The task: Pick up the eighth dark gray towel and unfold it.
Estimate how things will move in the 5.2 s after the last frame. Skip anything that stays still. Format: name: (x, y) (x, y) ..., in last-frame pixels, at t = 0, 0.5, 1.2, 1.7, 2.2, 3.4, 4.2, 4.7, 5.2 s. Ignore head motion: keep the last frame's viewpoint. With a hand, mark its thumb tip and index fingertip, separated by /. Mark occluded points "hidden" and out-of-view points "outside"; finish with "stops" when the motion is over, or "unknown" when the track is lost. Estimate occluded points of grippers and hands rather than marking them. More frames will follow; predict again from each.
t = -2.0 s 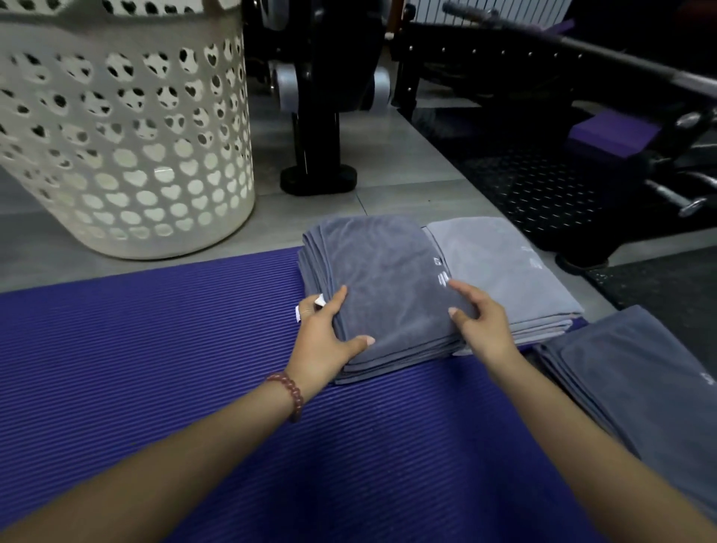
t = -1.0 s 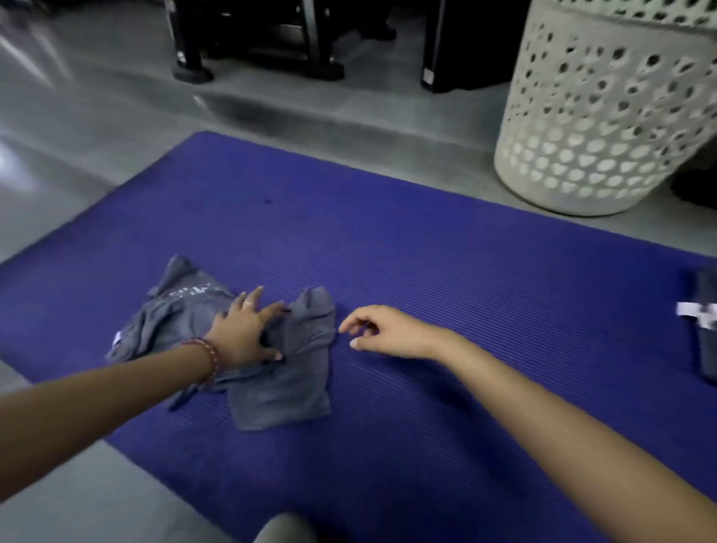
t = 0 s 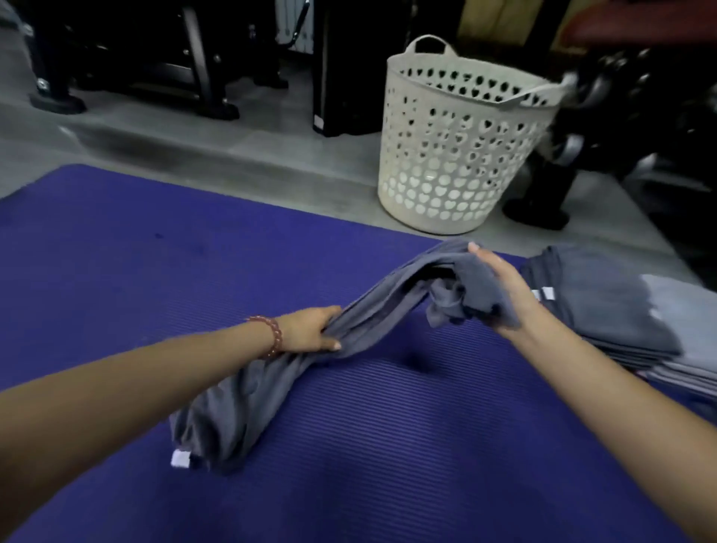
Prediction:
dark gray towel with white logo: (353, 327) (394, 254) (364, 330) (381, 313) (411, 314) (470, 275) (421, 366) (420, 363) (419, 384)
left hand: (341, 344)/(343, 324) (435, 215)/(424, 192) (348, 414)/(337, 373) (331, 257)/(315, 235) (405, 358)/(401, 314) (461, 362)/(458, 351) (348, 405)/(350, 371) (353, 371)/(365, 372) (296, 410)/(316, 396)
right hand: (467, 246)/(452, 261) (546, 216)/(557, 205) (380, 348)/(373, 326) (463, 335)/(473, 310) (522, 301)/(522, 286) (574, 271)/(545, 236) (526, 475)/(523, 443) (505, 448)/(495, 434) (541, 492)/(532, 486)

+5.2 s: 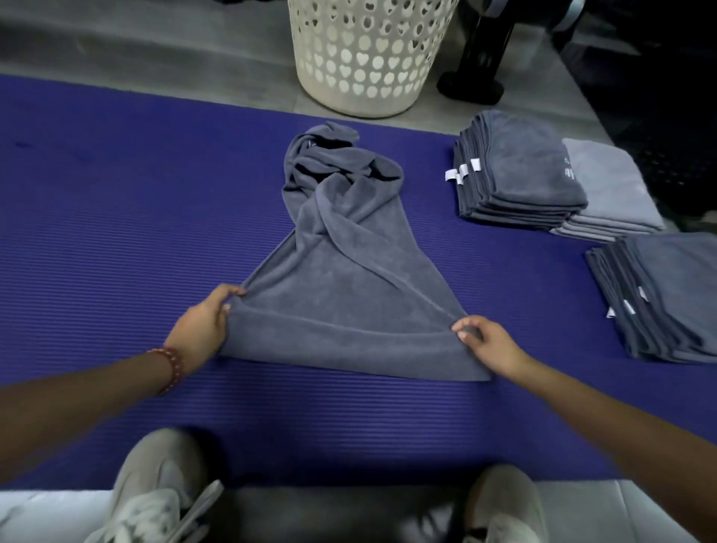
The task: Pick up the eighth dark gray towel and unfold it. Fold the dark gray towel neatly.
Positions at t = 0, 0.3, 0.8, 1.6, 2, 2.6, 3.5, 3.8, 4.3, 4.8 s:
dark gray towel with white logo: (347, 263) (344, 269) (345, 269) (346, 275) (350, 266) (341, 265) (349, 273) (349, 276) (362, 292) (386, 141)
left hand: (226, 305)/(244, 289) (247, 310)/(244, 308) (259, 306)/(265, 281) (311, 223)/(304, 213) (282, 208)/(281, 202) (301, 180)/(297, 181) (373, 216)/(391, 208) (353, 230)/(349, 215) (298, 276)/(304, 267) outside
right hand: (459, 334)/(452, 331) (451, 346)/(463, 342) (435, 313)/(448, 291) (394, 237)/(407, 241) (465, 233)/(471, 233) (342, 184)/(353, 166) (377, 224)/(370, 197) (404, 193)/(384, 183) (493, 301)/(488, 301) outside

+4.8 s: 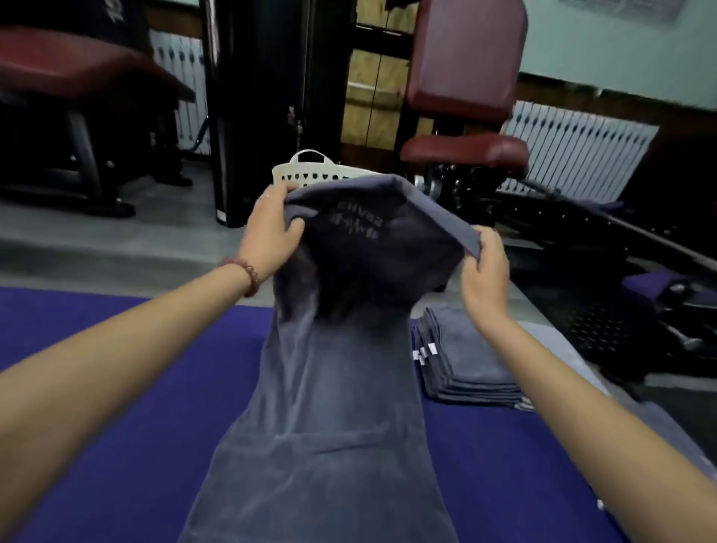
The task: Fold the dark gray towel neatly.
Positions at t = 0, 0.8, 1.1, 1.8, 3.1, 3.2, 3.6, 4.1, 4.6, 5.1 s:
dark gray towel with white logo: (347, 358) (325, 479) (324, 484) (323, 483) (320, 481) (331, 447) (352, 252) (356, 246) (395, 320) (393, 306)
left hand: (293, 216)/(300, 194) outside outside outside (202, 540)/(207, 531) (221, 461)/(225, 440) (242, 153)/(243, 164) (224, 53)/(219, 29) (270, 181)/(266, 175) (259, 213)/(264, 208)
right hand: (475, 252)/(463, 235) outside outside outside outside (453, 486)/(445, 467) (498, 197)/(499, 193) (541, 159)/(531, 174) (558, 206)/(547, 213) (545, 212)/(537, 213)

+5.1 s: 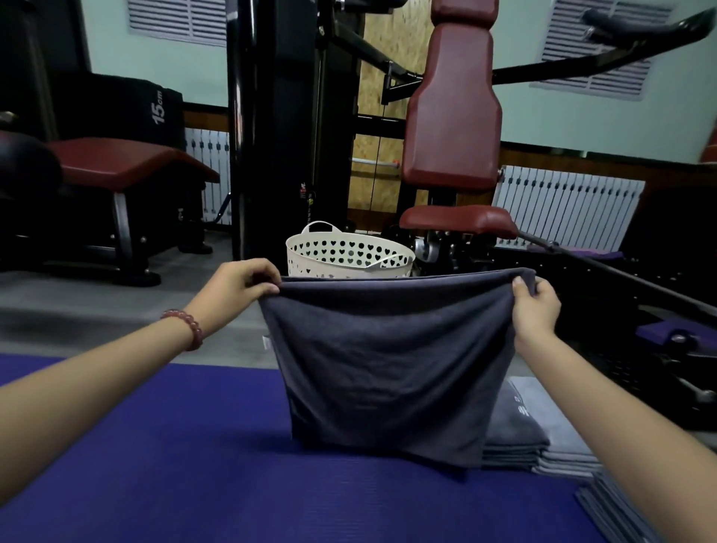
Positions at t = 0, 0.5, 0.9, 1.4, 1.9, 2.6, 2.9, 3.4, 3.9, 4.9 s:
dark gray towel with white logo: (392, 367) (351, 393) (326, 364) (340, 351) (333, 468) (319, 485) (307, 462) (302, 539) (306, 493) (301, 507)
left hand: (275, 289)/(280, 287) (237, 253)/(246, 252) (200, 235)/(210, 235) (211, 229)/(224, 227) (218, 326)/(232, 327) (242, 376)/(252, 376) (198, 320)/(228, 317) (229, 393)/(223, 394) (243, 391)/(240, 387) outside/(209, 533)
right hand: (522, 278)/(516, 278) (493, 300)/(490, 286) (468, 287)/(461, 276) (501, 270)/(492, 259) (447, 334)/(438, 327) (419, 353)/(423, 370) (449, 330)/(469, 351) (409, 401)/(406, 400) (386, 391)/(390, 387) outside/(397, 521)

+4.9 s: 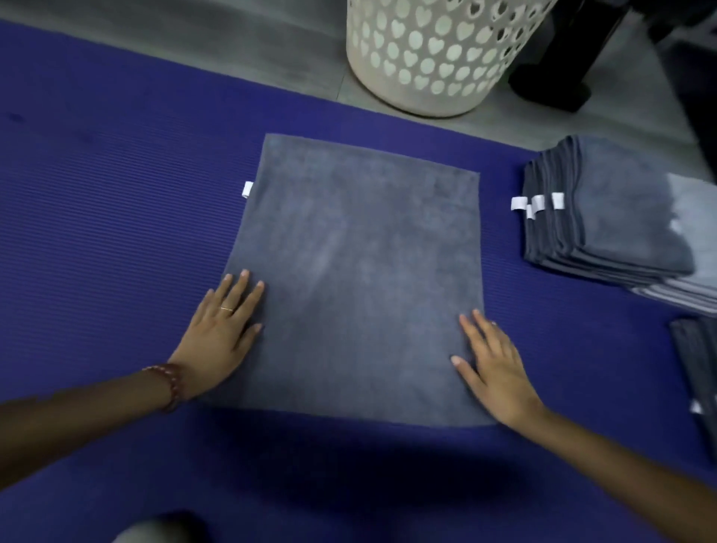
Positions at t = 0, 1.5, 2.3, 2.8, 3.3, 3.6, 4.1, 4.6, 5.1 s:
dark gray towel with white logo: (358, 282) (360, 301) (363, 323) (370, 301) (362, 301) (365, 304) (361, 307) stops
left hand: (258, 325)/(254, 286) (175, 380)/(202, 373) (231, 249)/(238, 253) (246, 219)/(246, 231) (250, 228)/(243, 239) (243, 258)/(229, 245) (226, 312)/(219, 294) (272, 334)/(280, 298) (294, 287)/(287, 235)
right hand: (451, 352)/(466, 314) (502, 425)/(503, 420) (504, 291)/(498, 282) (512, 260)/(507, 269) (486, 256)/(485, 265) (500, 287)/(501, 299) (486, 345)/(482, 327) (445, 361)/(448, 319) (428, 292)/(449, 257)

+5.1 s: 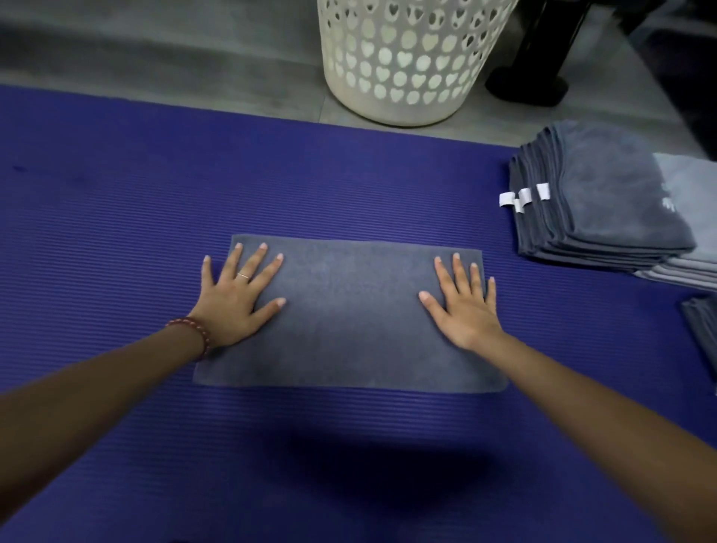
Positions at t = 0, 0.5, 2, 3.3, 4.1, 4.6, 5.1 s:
dark gray towel with white logo: (354, 316) (347, 314) (278, 310) (283, 308) outside outside outside
left hand: (285, 301)/(276, 251) (299, 346)/(299, 307) (227, 311)/(230, 280) (251, 304)/(259, 264) outside outside outside
right hand: (420, 293)/(438, 257) (463, 346)/(483, 305) (299, 370)/(314, 289) (322, 330)/(318, 279) outside outside outside

